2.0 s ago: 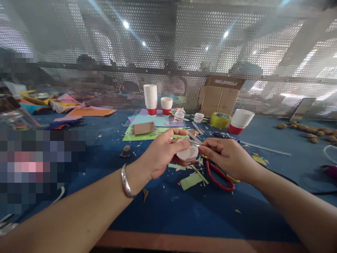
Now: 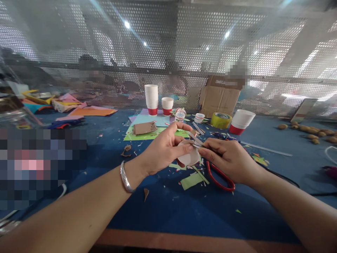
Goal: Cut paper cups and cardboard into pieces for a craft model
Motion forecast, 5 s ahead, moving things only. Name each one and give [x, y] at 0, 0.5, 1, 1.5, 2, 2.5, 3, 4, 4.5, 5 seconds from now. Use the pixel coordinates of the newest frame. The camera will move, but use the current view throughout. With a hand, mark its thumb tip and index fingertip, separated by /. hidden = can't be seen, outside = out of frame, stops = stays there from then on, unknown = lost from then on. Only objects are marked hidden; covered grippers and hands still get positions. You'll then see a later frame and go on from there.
white paper cup base with red stripe: [189, 155] [190, 157] [191, 157] [190, 157] [188, 153] [186, 165] [189, 165] [193, 155] [193, 156] [184, 135]
slim metal craft knife: [197, 143] [196, 144] [197, 144] [197, 144] [199, 145] [199, 147] [200, 147] [207, 144] [208, 141] [197, 139]
left hand: [199, 146]/[191, 132] [199, 147]/[193, 132] [201, 147]/[194, 135] [200, 148]/[194, 137] [197, 146]/[191, 141] [199, 156]/[196, 153] [199, 156]/[196, 153] [194, 137]/[202, 152] [199, 161]/[201, 148] [194, 146]/[189, 127]
right hand: [199, 150]/[211, 160] [197, 151]/[205, 159] [198, 150]/[208, 160] [197, 150]/[207, 161] [197, 148]/[201, 155] [193, 156]/[195, 160] [196, 154]/[198, 159] [201, 149]/[203, 152] [201, 147]/[202, 147] [201, 144]/[203, 156]

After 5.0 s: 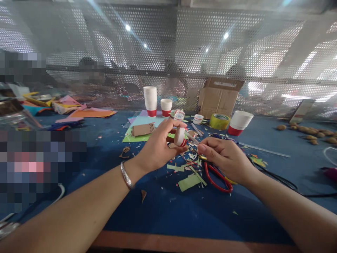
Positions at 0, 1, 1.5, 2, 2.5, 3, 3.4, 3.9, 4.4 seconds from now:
white paper cup base with red stripe: [181, 137] [180, 141] [181, 141] [182, 141] [181, 141] [181, 141] [179, 141] [187, 146] [185, 149]
left hand: [190, 148]/[186, 129] [188, 152]/[189, 135] [191, 154]/[189, 135] [187, 152]/[190, 134] [187, 151]/[190, 134] [188, 151]/[190, 135] [184, 149]/[189, 135] [187, 147]/[198, 142] [192, 141]/[193, 148]
right hand: [197, 146]/[200, 157] [194, 151]/[203, 162] [196, 149]/[206, 161] [195, 150]/[209, 163] [195, 150]/[211, 163] [195, 151]/[212, 163] [197, 149]/[215, 160] [199, 147]/[209, 156] [199, 147]/[212, 156]

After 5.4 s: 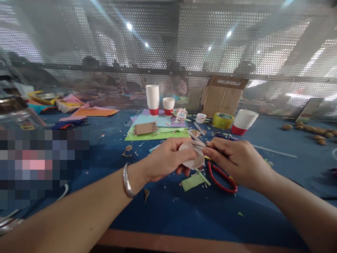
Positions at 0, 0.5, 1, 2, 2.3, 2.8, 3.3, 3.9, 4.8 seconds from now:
white paper cup base with red stripe: [192, 155] [193, 158] [194, 159] [194, 161] [192, 161] [192, 162] [191, 161] [189, 159] [187, 169]
slim metal craft knife: [200, 145] [201, 148] [202, 149] [202, 150] [200, 149] [200, 150] [200, 149] [199, 149] [204, 159]
left hand: [200, 155]/[201, 157] [201, 156]/[202, 164] [204, 158]/[204, 163] [205, 163]/[202, 172] [203, 162]/[202, 169] [201, 164]/[200, 168] [202, 164]/[200, 171] [197, 160]/[200, 164] [201, 166]/[197, 175]
right hand: [203, 151]/[220, 161] [203, 151]/[220, 162] [202, 151]/[218, 161] [201, 154]/[217, 164] [201, 154]/[216, 163] [200, 155]/[213, 165] [200, 154]/[214, 163] [199, 151]/[211, 161] [200, 165]/[199, 169]

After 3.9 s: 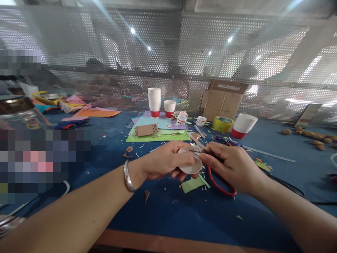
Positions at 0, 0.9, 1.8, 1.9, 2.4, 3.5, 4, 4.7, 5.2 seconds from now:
white paper cup base with red stripe: [190, 161] [188, 170] [188, 151] [189, 154] [192, 161] [194, 161] [190, 154] [191, 148] [193, 152]
slim metal craft knife: [199, 151] [204, 161] [217, 137] [218, 137] [206, 146] [216, 144] [211, 141] [207, 151] [208, 154]
left hand: [198, 162]/[200, 166] [201, 168]/[197, 177] [196, 140]/[196, 150] [197, 143]/[200, 154] [200, 152]/[200, 161] [207, 152]/[206, 157] [203, 146]/[201, 149] [203, 154]/[203, 149] [203, 160]/[202, 157]
right hand: [200, 154]/[211, 163] [201, 167]/[199, 171] [208, 145]/[212, 152] [207, 143]/[209, 148] [200, 152]/[201, 156] [211, 151]/[212, 156] [205, 147]/[204, 148] [201, 157]/[210, 162] [200, 160]/[211, 165]

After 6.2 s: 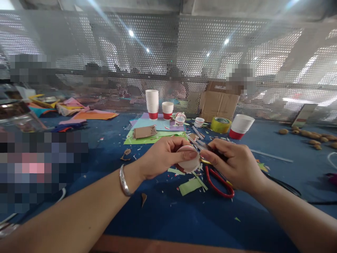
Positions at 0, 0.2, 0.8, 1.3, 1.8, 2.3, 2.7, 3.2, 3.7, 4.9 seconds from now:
white paper cup base with red stripe: [188, 159] [188, 155] [191, 154] [188, 155] [185, 153] [187, 156] [186, 149] [186, 149] [182, 145] [183, 149]
slim metal craft knife: [203, 148] [202, 149] [207, 155] [208, 140] [199, 146] [200, 147] [202, 145] [203, 141] [197, 146] [206, 140]
left hand: [200, 155]/[193, 157] [199, 156]/[195, 155] [201, 161]/[199, 158] [199, 152]/[190, 152] [195, 158]/[188, 152] [200, 155]/[191, 152] [186, 136]/[197, 147] [183, 138]/[197, 142] [181, 134]/[187, 141] [185, 137]/[190, 145]
right hand: [201, 153]/[216, 162] [199, 154]/[214, 161] [198, 160]/[214, 168] [205, 147]/[213, 157] [196, 149]/[201, 158] [196, 155]/[197, 157] [197, 151]/[197, 155] [198, 149]/[199, 152] [197, 153]/[203, 157] [203, 150]/[206, 152]

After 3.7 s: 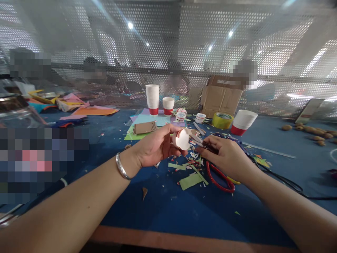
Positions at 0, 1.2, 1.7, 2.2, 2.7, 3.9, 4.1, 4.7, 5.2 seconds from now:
white paper cup base with red stripe: [182, 140] [183, 144] [183, 140] [196, 156] [191, 163] [179, 137] [181, 139] [182, 140] [179, 138]
white paper cup base: hidden [196, 150] [187, 160] stops
slim metal craft knife: [198, 141] [207, 135] [203, 140] [205, 143] [199, 144] [196, 140] stops
left hand: [182, 129]/[188, 136] [186, 132]/[190, 140] [181, 129]/[192, 137] [197, 140]/[202, 149] [198, 157]/[196, 157] [187, 138]/[182, 134] [188, 139]/[184, 136] [189, 140]/[184, 137] [191, 140]/[185, 131]
right hand: [198, 148]/[204, 152] [205, 145]/[207, 147] [199, 145]/[203, 150] [199, 148]/[200, 151] [195, 152]/[198, 156] [197, 146]/[207, 158] [196, 146]/[206, 159] [197, 147]/[212, 161] [197, 147]/[211, 160]

